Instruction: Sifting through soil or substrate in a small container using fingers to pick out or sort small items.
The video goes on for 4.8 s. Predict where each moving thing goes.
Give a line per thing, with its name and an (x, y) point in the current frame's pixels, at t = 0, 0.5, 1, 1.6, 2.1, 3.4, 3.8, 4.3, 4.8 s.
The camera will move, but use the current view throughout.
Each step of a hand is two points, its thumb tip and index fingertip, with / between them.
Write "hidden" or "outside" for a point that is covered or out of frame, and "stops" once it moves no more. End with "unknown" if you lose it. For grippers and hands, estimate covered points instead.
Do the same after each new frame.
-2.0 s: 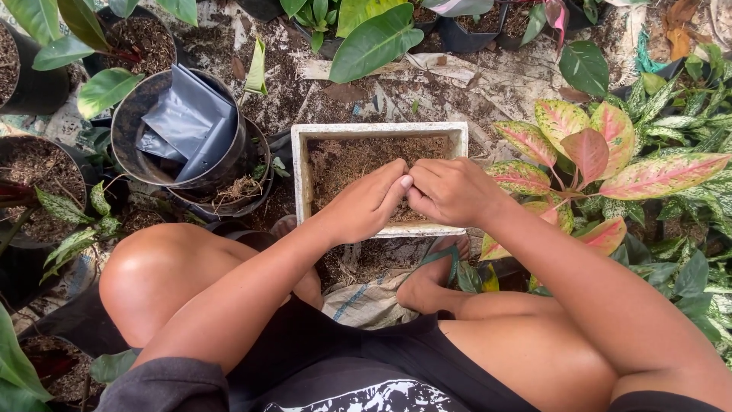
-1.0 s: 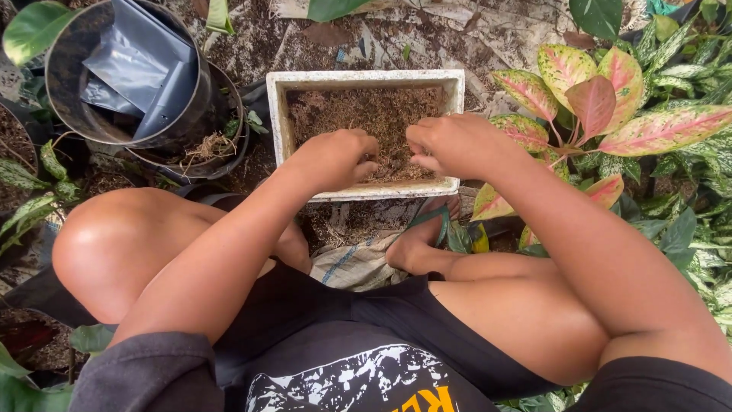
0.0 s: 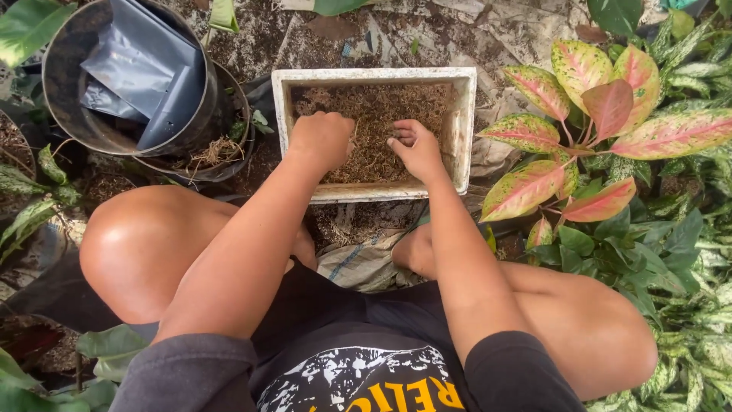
left hand: (349, 147)/(344, 133) (380, 105)/(374, 125) (378, 108)/(374, 149) (385, 102)/(382, 130) (382, 116)/(381, 155) (377, 104)/(380, 125) (389, 105)/(390, 110) (388, 104)/(391, 129) (386, 110)/(387, 129)
right hand: (390, 142)/(397, 126) (379, 124)/(376, 117) (391, 125)/(371, 134) (395, 110)/(374, 131) (390, 126)/(384, 134) (395, 114)/(378, 133) (407, 112)/(395, 137) (399, 113)/(383, 133) (395, 114)/(370, 135)

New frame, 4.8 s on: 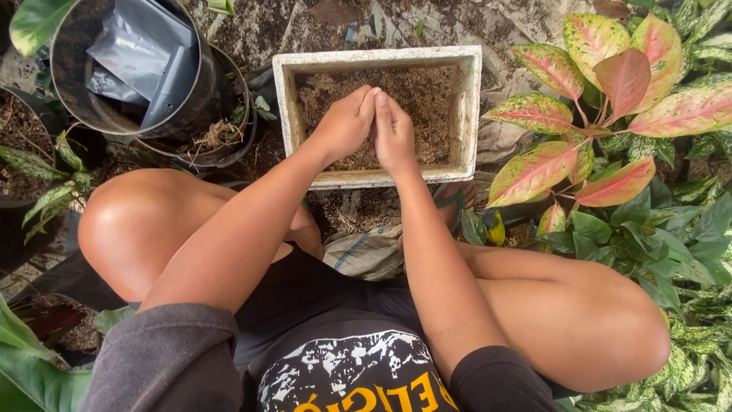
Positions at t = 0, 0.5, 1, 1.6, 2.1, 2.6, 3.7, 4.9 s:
left hand: (376, 92)/(380, 113) (377, 91)/(378, 113) (381, 84)/(378, 112) (381, 93)/(377, 113) (377, 86)/(375, 109) (381, 125)/(373, 121) (319, 116)/(315, 98) (312, 116)/(310, 97)
right hand: (383, 95)/(361, 118) (379, 99)/(362, 118) (390, 94)/(364, 115) (385, 91)/(375, 119) (374, 97)/(372, 112) (382, 106)/(386, 129) (332, 115)/(387, 71) (362, 128)/(351, 110)

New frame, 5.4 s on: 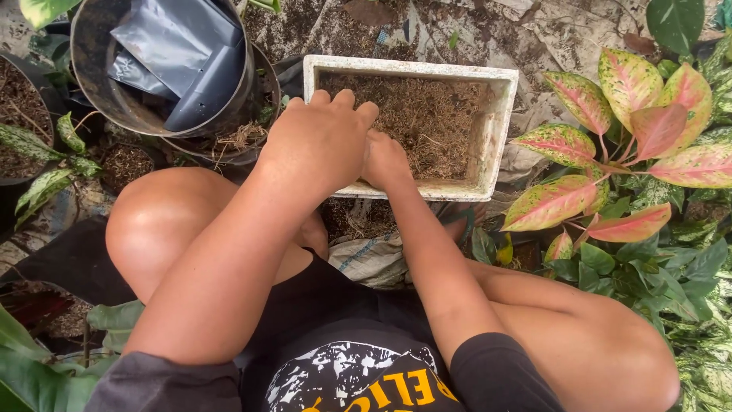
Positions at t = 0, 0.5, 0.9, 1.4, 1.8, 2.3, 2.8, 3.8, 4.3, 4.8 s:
left hand: (357, 138)/(356, 121) (364, 141)/(360, 122) (367, 145)/(363, 121) (370, 142)/(371, 116) (367, 138)/(368, 112) (354, 132)/(356, 106) (373, 130)/(375, 100) (366, 119)/(368, 97) (484, 105)/(457, 110) (525, 163)/(517, 180)
right hand: (354, 153)/(358, 144) (443, 127)/(469, 113) (420, 121)/(419, 119) (422, 141)/(433, 136) (450, 139)/(451, 135) (356, 165)/(359, 123) (406, 139)/(437, 128) (405, 110)/(407, 100) (478, 123)/(476, 90) (521, 168)/(499, 185)

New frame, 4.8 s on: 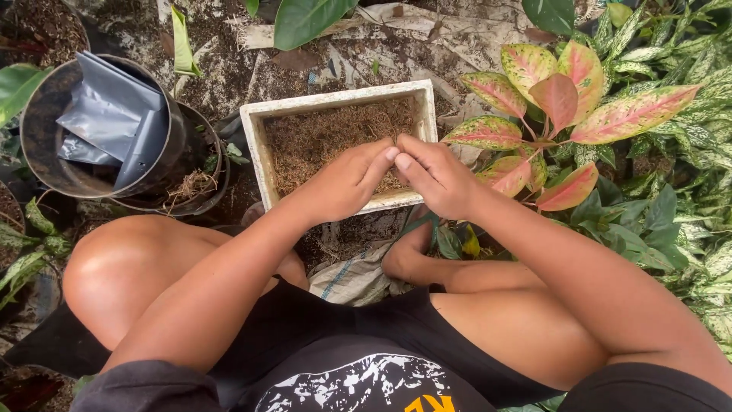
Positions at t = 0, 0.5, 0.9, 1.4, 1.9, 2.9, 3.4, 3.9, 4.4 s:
left hand: (393, 149)/(406, 167) (383, 131)/(374, 175) (324, 183)/(326, 163) (381, 160)/(367, 163) (377, 137)/(381, 160) (359, 118)/(370, 147) (354, 145)/(354, 153) (330, 154)/(322, 160) (304, 163)/(305, 146)
right hand: (401, 156)/(393, 176) (395, 136)/(400, 164) (391, 167)/(391, 168) (380, 163)/(390, 170) (382, 152)/(404, 163) (361, 135)/(370, 150) (370, 153)/(392, 162) (385, 166)/(396, 166) (356, 177)/(356, 164)

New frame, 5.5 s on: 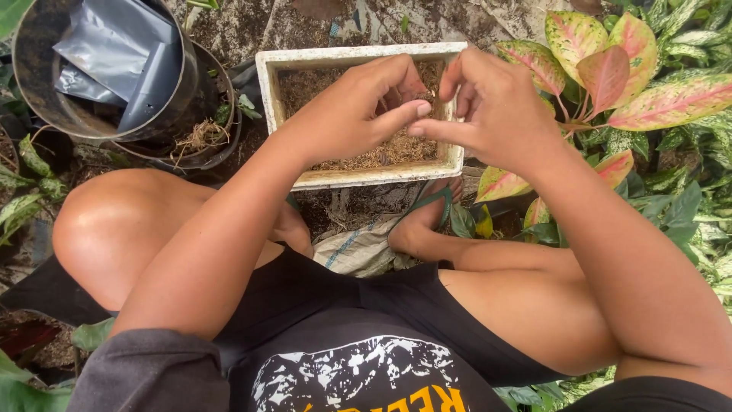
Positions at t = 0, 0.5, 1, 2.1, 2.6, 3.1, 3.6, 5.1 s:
small brown clump of potting soil: (426, 97) (445, 88) (442, 88) (430, 116) (438, 110) (443, 108) (438, 113) hidden
left hand: (427, 107)/(407, 108) (444, 99)/(442, 88) (436, 88)/(445, 88) (403, 72)/(407, 73) (404, 104)/(391, 111) (380, 113)/(381, 102) (414, 105)/(395, 127) (425, 104)/(421, 118)
right hand: (416, 129)/(451, 101) (433, 96)/(467, 118) (454, 74)/(453, 129) (429, 129)/(420, 119) (437, 122)/(428, 110) (443, 122)/(435, 112) (438, 127)/(437, 109) (437, 100)/(452, 129)

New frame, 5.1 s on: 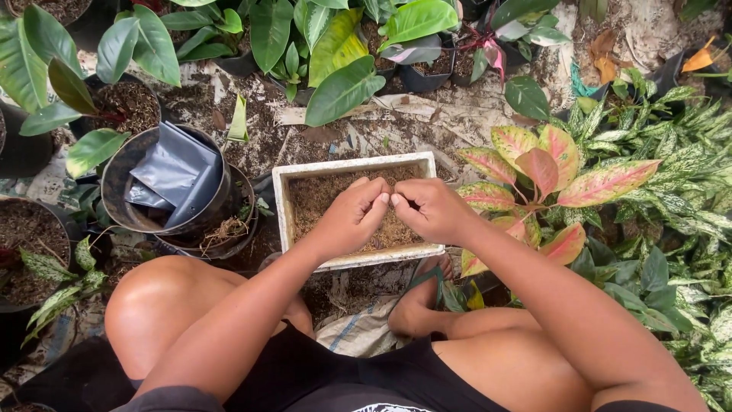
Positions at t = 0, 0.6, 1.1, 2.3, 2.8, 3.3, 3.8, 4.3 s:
small brown clump of potting soil: hidden hidden hidden (387, 192) (382, 185) (376, 179) hidden hidden
left hand: (385, 198)/(385, 207) (371, 220)/(367, 220) (399, 206)/(395, 209) (378, 188)/(381, 197) (384, 194)/(382, 190) (368, 181)/(365, 186) (308, 215)/(308, 197) (302, 208)/(303, 194)
right hand: (394, 195)/(408, 214) (404, 202)/(403, 205) (400, 212)/(403, 204) (391, 193)/(400, 200) (384, 186)/(389, 202) (381, 183)/(390, 205) (381, 227)/(381, 221) (325, 230)/(321, 219)

